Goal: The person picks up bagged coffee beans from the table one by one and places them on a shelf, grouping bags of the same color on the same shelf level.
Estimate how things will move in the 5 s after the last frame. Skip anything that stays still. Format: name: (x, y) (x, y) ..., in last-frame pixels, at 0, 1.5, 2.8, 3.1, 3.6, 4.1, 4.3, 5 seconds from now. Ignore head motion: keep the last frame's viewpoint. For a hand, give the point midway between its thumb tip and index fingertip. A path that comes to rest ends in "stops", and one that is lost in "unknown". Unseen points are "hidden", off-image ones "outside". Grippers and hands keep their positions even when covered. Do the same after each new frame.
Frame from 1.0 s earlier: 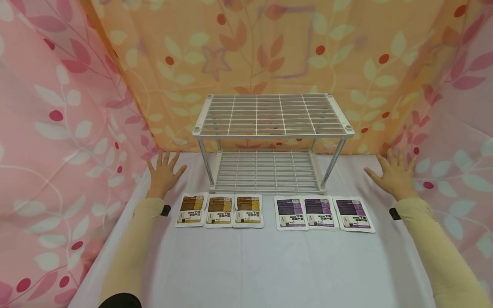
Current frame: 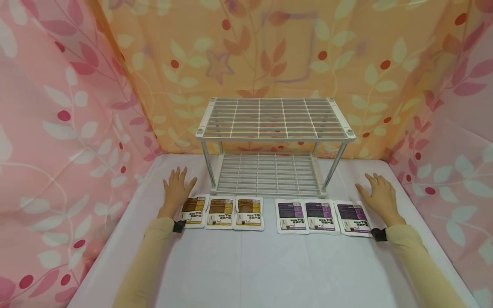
left hand: (189, 174) (212, 191) (256, 201) (262, 205) (274, 213) (279, 218) (283, 220) (284, 220)
right hand: (363, 180) (341, 194) (315, 203) (310, 205) (307, 207) (305, 210) (304, 211) (299, 215)

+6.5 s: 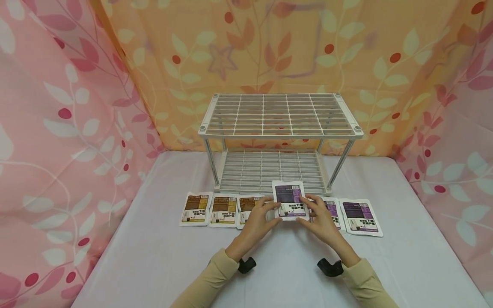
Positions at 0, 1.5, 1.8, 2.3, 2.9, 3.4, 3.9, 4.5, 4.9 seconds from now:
purple and white coffee bag: (290, 200) (274, 183) (270, 179) (261, 175) (251, 166) (243, 163) (236, 150) (233, 137) (231, 129)
left hand: (281, 212) (265, 199) (260, 196) (252, 193) (239, 185) (230, 183) (224, 171) (219, 156) (217, 143)
right hand: (298, 210) (284, 194) (280, 191) (272, 188) (263, 181) (256, 181) (248, 169) (245, 155) (242, 142)

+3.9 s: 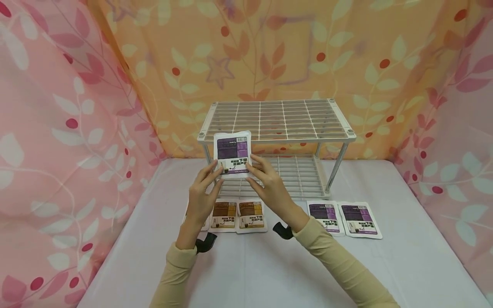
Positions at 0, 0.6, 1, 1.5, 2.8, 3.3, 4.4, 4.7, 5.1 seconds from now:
purple and white coffee bag: (233, 154) (230, 142) (228, 134) (227, 128) stops
left hand: (221, 175) (217, 159) (215, 148) (212, 138) (217, 136) (224, 143) (244, 165) (252, 171) (264, 181)
right hand: (245, 172) (241, 158) (238, 147) (234, 139) (233, 135) (238, 142) (264, 161) (272, 166) (286, 175)

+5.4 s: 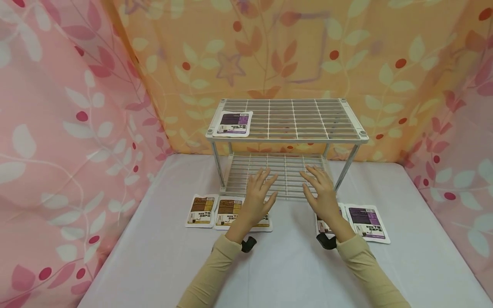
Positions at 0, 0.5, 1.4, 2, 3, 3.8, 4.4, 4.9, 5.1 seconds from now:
purple and white coffee bag: (332, 219) (332, 219) (332, 219) (332, 219) (330, 219) (325, 218) (320, 217) (315, 212) (312, 209)
left hand: (277, 185) (287, 195) (305, 212) (316, 217) (322, 221) (317, 222) (311, 224) (306, 219) (304, 218)
right hand: (302, 179) (316, 184) (333, 199) (340, 206) (338, 212) (333, 216) (327, 217) (322, 216) (320, 215)

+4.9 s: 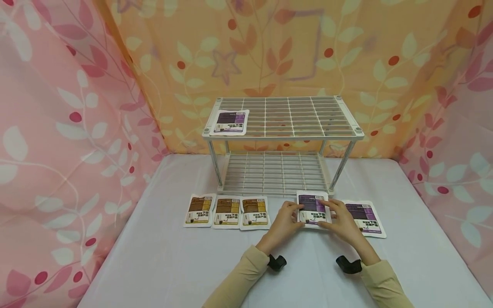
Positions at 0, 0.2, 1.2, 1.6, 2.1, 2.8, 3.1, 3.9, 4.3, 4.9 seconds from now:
purple and white coffee bag: (313, 209) (310, 206) (303, 199) (300, 197) (294, 192) (287, 187) (285, 183) (282, 169) (281, 163) (280, 154)
left hand: (304, 216) (302, 215) (294, 209) (290, 207) (284, 203) (277, 198) (274, 195) (270, 181) (269, 176) (267, 169)
right hand: (320, 213) (318, 211) (311, 207) (308, 205) (302, 201) (294, 196) (292, 193) (289, 180) (288, 175) (289, 167)

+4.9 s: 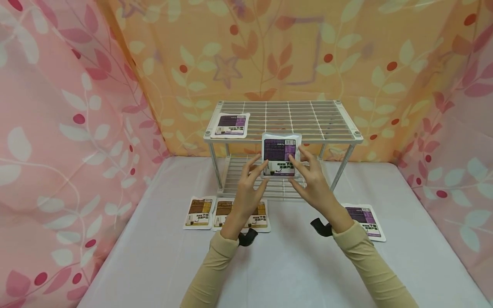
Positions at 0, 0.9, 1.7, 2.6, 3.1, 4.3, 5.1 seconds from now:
purple and white coffee bag: (280, 157) (281, 145) (280, 137) (278, 130) (278, 127) stops
left hand: (268, 171) (270, 164) (270, 152) (269, 141) (270, 136) (277, 136) (287, 144)
right hand: (289, 169) (289, 160) (290, 149) (288, 139) (287, 134) (285, 134) (294, 140)

